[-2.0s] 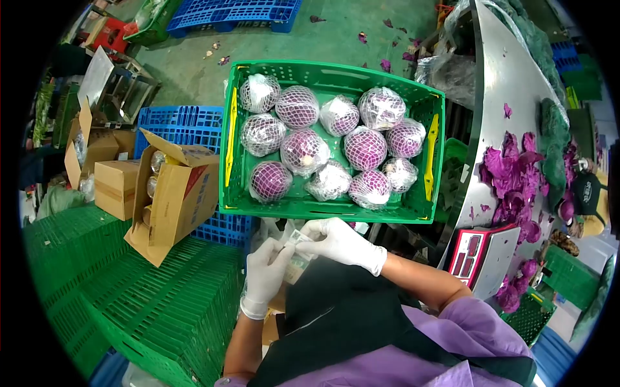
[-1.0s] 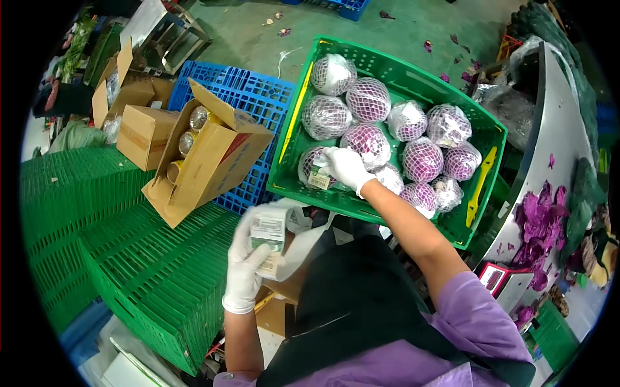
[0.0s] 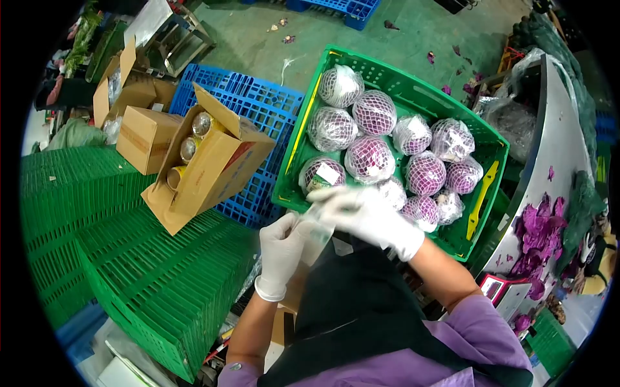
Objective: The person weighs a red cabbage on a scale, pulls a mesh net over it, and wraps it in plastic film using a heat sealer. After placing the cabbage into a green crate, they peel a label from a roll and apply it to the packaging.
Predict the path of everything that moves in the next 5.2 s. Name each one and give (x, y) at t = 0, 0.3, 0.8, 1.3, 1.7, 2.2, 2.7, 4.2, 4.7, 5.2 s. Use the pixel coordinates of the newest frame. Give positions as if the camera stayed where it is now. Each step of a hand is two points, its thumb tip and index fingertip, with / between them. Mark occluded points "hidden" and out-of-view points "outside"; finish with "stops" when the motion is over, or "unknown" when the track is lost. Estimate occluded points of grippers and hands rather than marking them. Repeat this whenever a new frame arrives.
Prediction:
strip of labels on backing paper: (313, 240) (283, 231) (298, 236) (313, 203) (283, 212) (299, 220) (298, 206) (207, 182) (277, 215) (342, 212)
green and white label: (316, 221) (335, 133) stops
green and white label: hidden hidden hidden (340, 157) (344, 84) stops
green and white label: hidden hidden hidden hidden hidden hidden (412, 100) (378, 111) stops
left hand: (309, 222)/(306, 230) (286, 235)/(283, 216) (294, 233)/(292, 209) (310, 206)/(302, 221) (286, 223)/(257, 174) (294, 202)/(294, 190) (290, 199)/(298, 209) (214, 192)/(198, 177) (272, 222)/(269, 195) (352, 212)/(337, 216)
right hand: (328, 207)/(325, 206) (335, 125)/(342, 117) (337, 137)/(331, 118) (354, 138)/(349, 144) (355, 81)/(361, 69) (327, 109)/(323, 90) (413, 84)/(412, 85) (379, 159)/(383, 146) (379, 165)/(375, 147) (370, 214)/(363, 191)

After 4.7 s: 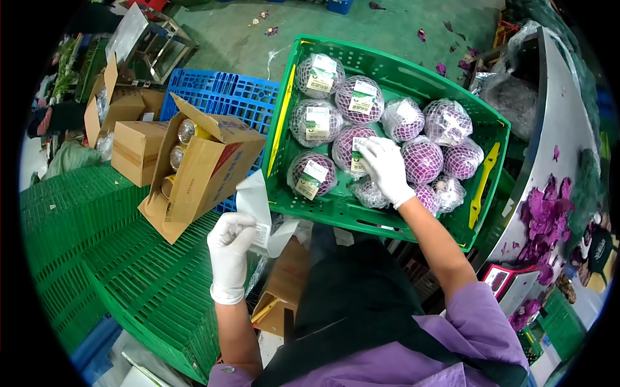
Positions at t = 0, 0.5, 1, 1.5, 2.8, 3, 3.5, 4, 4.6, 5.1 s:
strip of labels on backing paper: (256, 224) (313, 223) (276, 197) (285, 225) (325, 211) (342, 228) (356, 236) (310, 237) (310, 256) (334, 262)
left hand: (251, 232)/(246, 205) (326, 220)/(310, 226) (260, 196)/(259, 179) (224, 206)/(272, 228) (320, 233)/(316, 192) (334, 223)/(330, 188) (352, 224)/(348, 213) (319, 234)/(317, 218) (319, 259)/(270, 181) (341, 258)/(312, 202)
right hand: (366, 157)/(360, 138) (344, 223)/(335, 198) (409, 105)/(414, 96) (400, 122)/(406, 95) (459, 129)/(463, 107) (436, 138)/(447, 112) (393, 197)/(386, 175) (435, 161)/(440, 152) (426, 170)/(433, 148) (346, 260)/(344, 226)

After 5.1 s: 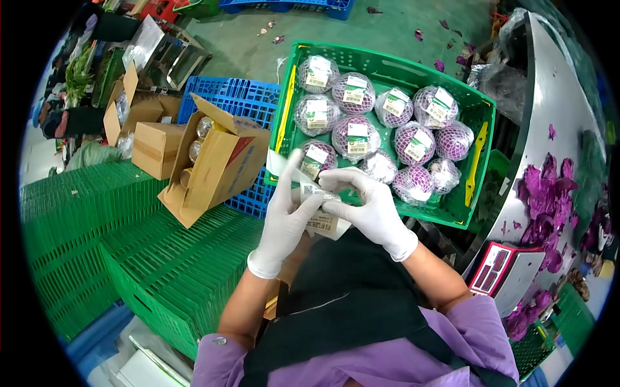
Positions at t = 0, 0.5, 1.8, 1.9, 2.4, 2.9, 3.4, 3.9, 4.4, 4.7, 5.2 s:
strip of labels on backing paper: (318, 203) (319, 219) (315, 214) (331, 215) (334, 211) (349, 212) (373, 220) (342, 194) (384, 214) (380, 204) (354, 208)
green and white label: hidden (328, 215) (375, 170) stops
green and white label: hidden hidden hidden hidden hidden hidden (433, 176) (448, 177) stops
left hand: (322, 197)/(300, 154) (327, 209)/(315, 217) (311, 208)/(314, 191) (322, 209)/(324, 199) (334, 213)/(337, 198) (343, 200)/(346, 179) (373, 209)/(363, 216) (343, 193)/(335, 154) (386, 195)/(384, 194) (376, 195)/(365, 206) (346, 218)/(357, 177)
right hand: (328, 202)/(325, 173) (332, 216)/(334, 211) (371, 180)/(383, 154) (364, 180)/(372, 159) (423, 180)/(428, 172) (413, 188)/(420, 169) (448, 172)/(446, 169) (453, 178)/(457, 167) (416, 197)/(413, 178) (464, 145)/(460, 141) (470, 142)/(470, 134)

